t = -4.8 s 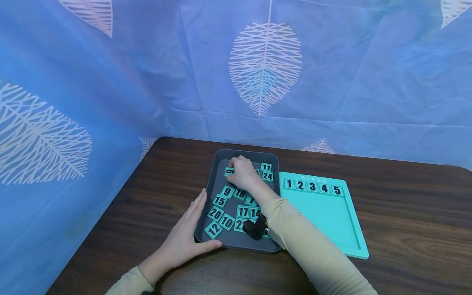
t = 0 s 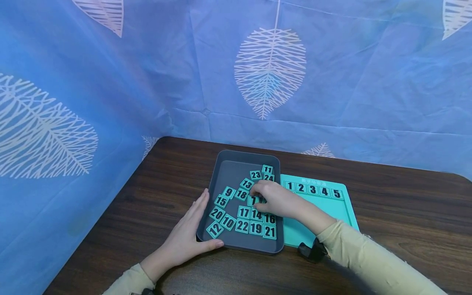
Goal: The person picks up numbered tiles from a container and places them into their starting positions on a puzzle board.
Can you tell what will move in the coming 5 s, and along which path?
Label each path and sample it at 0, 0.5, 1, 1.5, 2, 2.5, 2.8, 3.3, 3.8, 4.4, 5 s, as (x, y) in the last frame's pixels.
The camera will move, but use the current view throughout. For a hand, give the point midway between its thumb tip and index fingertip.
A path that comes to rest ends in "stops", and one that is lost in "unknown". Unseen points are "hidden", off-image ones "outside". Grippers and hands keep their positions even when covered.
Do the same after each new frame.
teal number 7 tile: (253, 201) (254, 201) (262, 192) (295, 187) (303, 197) (303, 197) (303, 197) hidden hidden hidden hidden
teal number 8 tile: (268, 205) (268, 205) (268, 205) (268, 205) (268, 205) (268, 205) (268, 205) (268, 205) (268, 205) (268, 205) (274, 193)
right hand: (257, 201) (259, 201) (267, 193) (300, 188) (309, 197) (308, 198) (308, 197) (284, 196) (269, 203) (269, 205) (276, 194)

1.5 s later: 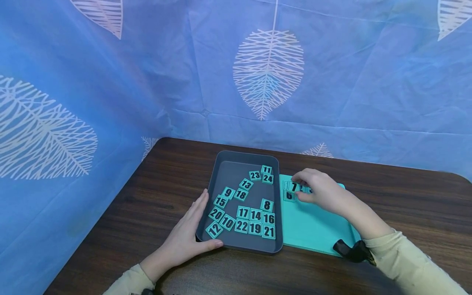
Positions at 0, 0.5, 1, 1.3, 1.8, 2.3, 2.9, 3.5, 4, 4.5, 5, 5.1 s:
teal number 7 tile: (294, 187) (302, 197) (302, 197) (302, 197) hidden hidden hidden hidden (301, 198) stops
teal number 8 tile: (267, 205) (267, 205) (267, 205) (267, 205) (267, 205) (267, 205) (267, 205) (273, 193) (312, 190) (315, 199) stops
right hand: (299, 188) (308, 197) (307, 198) (307, 197) (282, 196) (268, 203) (268, 205) (275, 194) (313, 192) (317, 200) (314, 199) (312, 197)

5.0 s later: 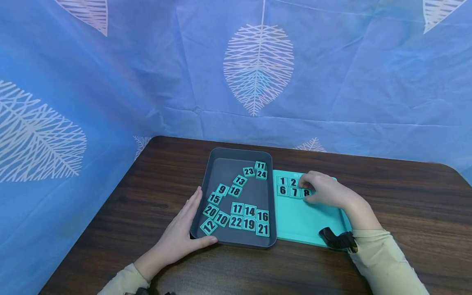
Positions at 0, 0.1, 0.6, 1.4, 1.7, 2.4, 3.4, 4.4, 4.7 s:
teal number 9 tile: (222, 189) (222, 189) (222, 189) (222, 189) (222, 189) (222, 190) (230, 177) (317, 188) (321, 194)
right hand: (307, 193) (304, 192) (281, 182) (221, 176) (222, 180) (226, 191) (236, 179) (322, 189) (325, 195)

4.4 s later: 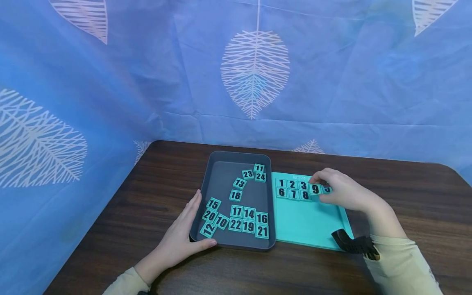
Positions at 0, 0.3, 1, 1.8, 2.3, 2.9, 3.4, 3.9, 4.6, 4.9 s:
teal number 10 tile: (221, 221) (221, 221) (221, 221) (221, 221) (221, 221) (221, 221) (222, 222) (229, 210) (304, 193) (320, 197)
right hand: (320, 190) (324, 196) (324, 197) (288, 192) (230, 212) (222, 222) (223, 224) (231, 210) (306, 194) (322, 197)

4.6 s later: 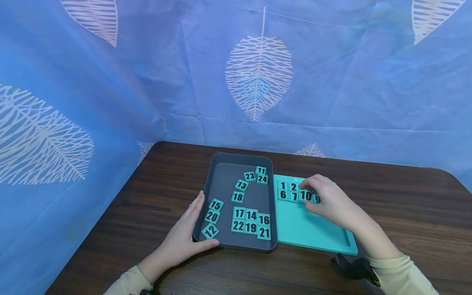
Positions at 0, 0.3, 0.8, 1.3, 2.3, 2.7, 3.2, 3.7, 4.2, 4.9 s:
teal number 10 tile: (306, 195) (321, 199) (331, 201) stops
right hand: (307, 196) (323, 199) (333, 203) (332, 202) (274, 201) (260, 205) (258, 203) (267, 190) (264, 168) (261, 169)

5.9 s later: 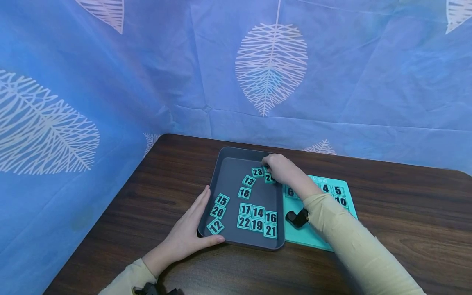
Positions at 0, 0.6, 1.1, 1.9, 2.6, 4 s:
teal number 11 tile: (268, 168) (268, 168) (285, 172) (292, 202) stops
right hand: (270, 166) (270, 168) (285, 172) (292, 203) (291, 204) (225, 220)

